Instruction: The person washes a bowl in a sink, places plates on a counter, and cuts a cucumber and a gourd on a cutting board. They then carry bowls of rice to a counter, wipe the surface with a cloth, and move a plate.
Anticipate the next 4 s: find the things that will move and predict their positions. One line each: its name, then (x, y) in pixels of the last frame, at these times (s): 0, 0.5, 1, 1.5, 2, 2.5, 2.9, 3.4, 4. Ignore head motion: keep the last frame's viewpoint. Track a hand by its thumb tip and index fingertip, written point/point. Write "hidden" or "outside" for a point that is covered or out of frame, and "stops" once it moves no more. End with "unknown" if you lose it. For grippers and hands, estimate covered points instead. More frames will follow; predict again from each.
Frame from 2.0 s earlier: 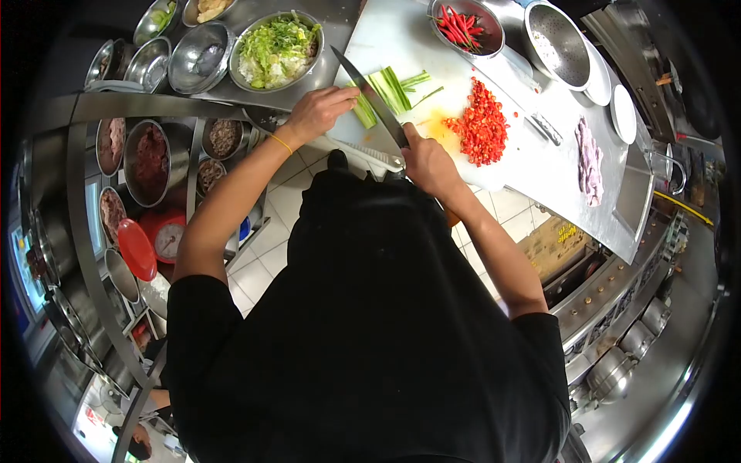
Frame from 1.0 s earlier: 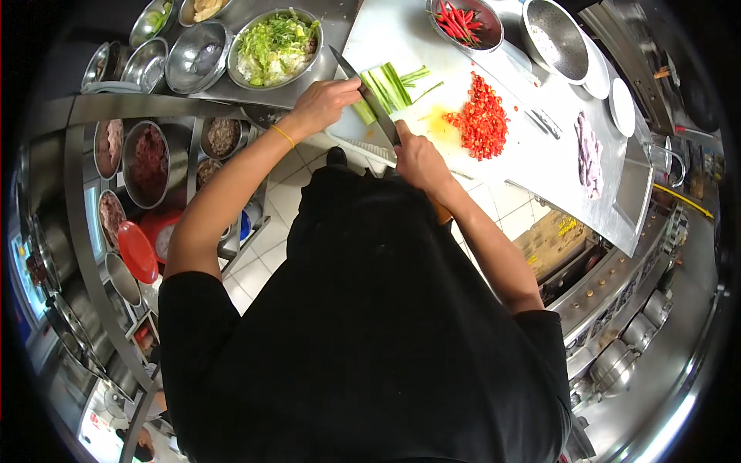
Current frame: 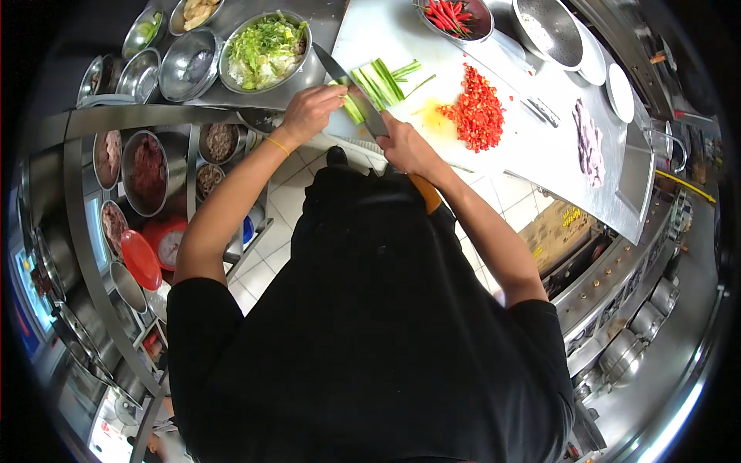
knife with orange handle: (370, 116) (368, 114) (375, 129) (372, 129) (390, 107) (394, 104) (401, 94) (477, 113) (500, 138)
peeled cucumber piece: (350, 108) (340, 109) (347, 115) (348, 116) (354, 94) (329, 89) (342, 97) (341, 104) (341, 104)
bunch of green cucumber peel strips: (381, 83) (381, 83) (381, 83) (381, 83) (390, 79) (398, 76) (398, 76) (415, 75) (435, 60)
left hand: (335, 98)/(340, 98) (323, 109)/(328, 108) (320, 107)/(338, 101) (320, 107)/(341, 100) (336, 85)/(342, 75) (311, 96)/(313, 85) (337, 105)/(333, 90) (420, 91)/(407, 51) (422, 59)/(428, 52)
right hand: (383, 138)/(386, 119) (383, 136)/(386, 117) (407, 160)/(404, 147) (403, 164)/(398, 149) (405, 135)/(409, 116) (409, 130)/(411, 113) (430, 134)/(429, 113) (489, 153)/(499, 137) (498, 183)/(514, 172)

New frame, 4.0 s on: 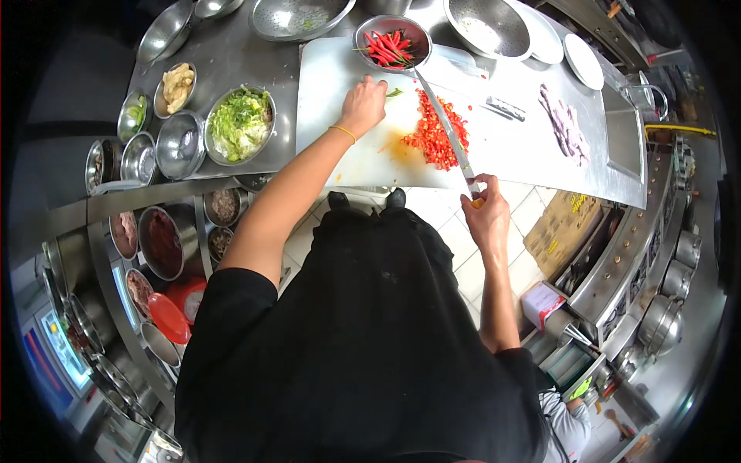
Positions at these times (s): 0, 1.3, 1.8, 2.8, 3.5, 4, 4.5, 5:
knife with orange handle: (459, 153) (632, 243) (655, 242) (646, 189) (559, 214) (449, 177) (391, 171) (364, 181)
peeled cucumber piece: (313, 159) (313, 159) (313, 159) (313, 159) (313, 159) (313, 159) (327, 132) (324, 131)
bunch of green cucumber peel strips: (388, 95) (631, 224) (681, 183) hidden hidden hidden hidden hidden
left hand: (376, 97)/(380, 89) (638, 226)/(637, 221) (684, 186)/(685, 182) (638, 161)/(638, 156) (474, 281)/(461, 276) (326, 201)/(310, 188) (313, 142)/(313, 131) (311, 143)/(312, 134)
right hand: (467, 195)/(479, 180) (634, 247)/(630, 241) (654, 248)/(653, 243) (649, 201)/(647, 191) (569, 222)/(561, 213) (474, 188)/(465, 173) (424, 195)/(418, 184) (390, 212)/(387, 197)

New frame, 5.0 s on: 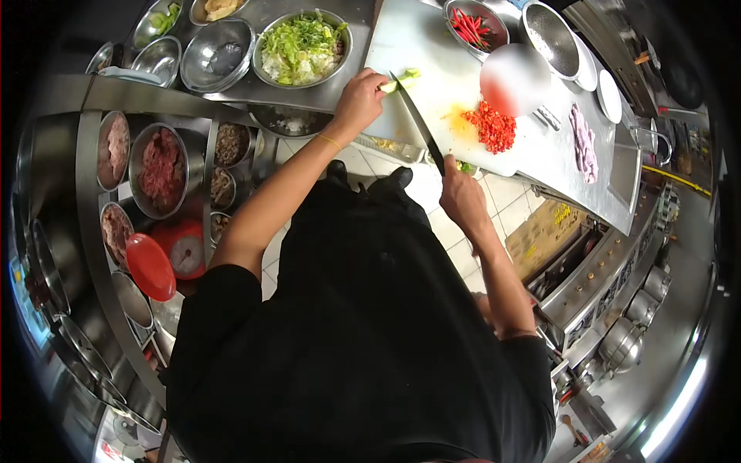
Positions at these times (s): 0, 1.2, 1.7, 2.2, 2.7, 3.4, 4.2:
knife with orange handle: (431, 141) (477, 150) (454, 122) (483, 138) (497, 159) (501, 182) (478, 150)
peeled cucumber piece: (397, 82) (358, 43) hidden hidden hidden hidden hidden
long ridged green gourd: hidden hidden hidden hidden hidden (489, 117) (350, 117)
left hand: (381, 89)/(386, 80) (355, 18)/(365, 20) outside outside unknown
right hand: (452, 178)/(450, 162) (474, 177)/(475, 171) (457, 149)/(466, 135) (479, 172)/(487, 164) (497, 193)/(501, 185) (503, 215)/(504, 204) (501, 186)/(500, 178)

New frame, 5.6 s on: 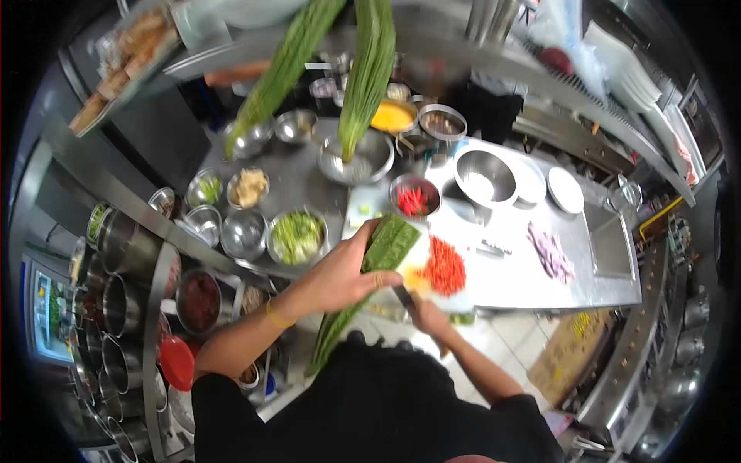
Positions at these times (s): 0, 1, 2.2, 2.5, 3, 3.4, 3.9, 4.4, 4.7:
knife with orange handle: (404, 296) (446, 317) (402, 305) (401, 306) (390, 295) (390, 292) (385, 298) (376, 284) (374, 278)
short cut section of gourd: hidden (491, 268) (366, 273) (366, 273) (366, 276) (359, 267) stops
left hand: (399, 280)/(383, 220) (490, 164)/(482, 154) (369, 279)/(366, 262) (370, 279)/(365, 263) (370, 279)/(366, 263) (354, 265)/(359, 254) (355, 269)/(358, 257) stops
right hand: (409, 306)/(411, 291) (456, 341)/(460, 330) (426, 331)/(422, 318) (426, 334)/(421, 321) (411, 321)/(407, 306) (410, 320)/(408, 306) (407, 329)/(405, 317) (393, 311)/(394, 300) (393, 303)/(392, 293)

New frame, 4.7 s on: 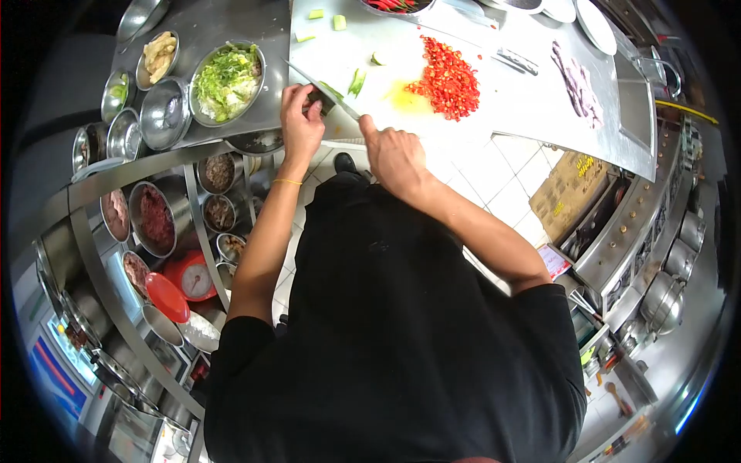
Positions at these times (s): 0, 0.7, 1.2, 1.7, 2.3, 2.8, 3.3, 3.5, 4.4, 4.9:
knife with orange handle: (345, 108) (365, 109) (357, 112) (373, 129) (358, 124) (348, 120) (359, 120) (367, 111) (353, 119) (355, 115)
short cut section of gourd: (318, 101) (326, 100) (326, 104) (321, 109) (325, 113) (323, 118) (330, 114) (343, 108) (337, 116) (336, 118)
left hand: (317, 100)/(315, 85) (327, 104)/(325, 87) (327, 114)/(322, 98) (324, 117)/(320, 98) (320, 126)/(327, 100) (315, 131)/(325, 103) (323, 123)/(324, 100) (334, 119)/(347, 94) (322, 118)/(335, 98) (322, 122)/(336, 98)
right hand: (379, 140)/(375, 124) (391, 125)/(383, 113) (380, 126)/(370, 110) (398, 146)/(386, 130) (378, 141)/(370, 125) (370, 135)/(361, 121) (379, 137)/(368, 118) (392, 129)/(382, 110) (362, 126)/(358, 110) (389, 145)/(378, 122)

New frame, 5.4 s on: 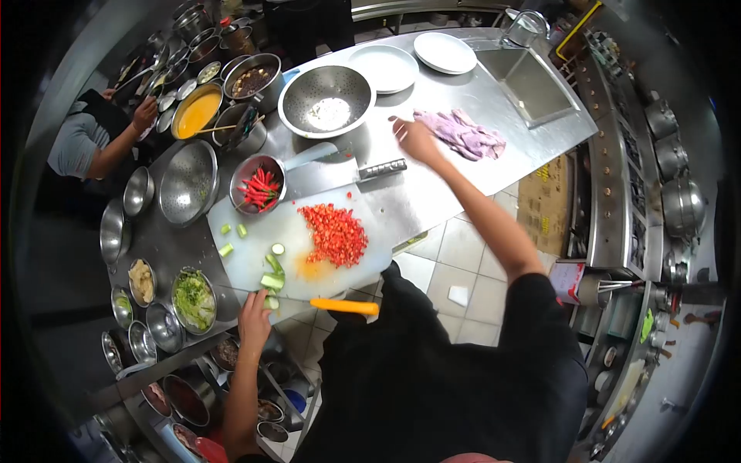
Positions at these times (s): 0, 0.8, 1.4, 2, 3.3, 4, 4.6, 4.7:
knife with orange handle: (313, 302) (313, 302) (313, 302) (313, 302) (287, 292) (286, 298) (292, 298) (293, 297)
white round plate: (445, 53) (448, 99) (414, 108) stops
white round plate: (384, 68) (384, 68) (384, 63) (381, 53) (302, 137) stops
right hand: (397, 137)/(390, 123) (455, 129)/(454, 131) (402, 92)/(393, 80) (400, 76)/(394, 73) (317, 304)/(311, 293) (317, 308)/(317, 296) (326, 308)/(325, 294) (326, 307)/(325, 293)

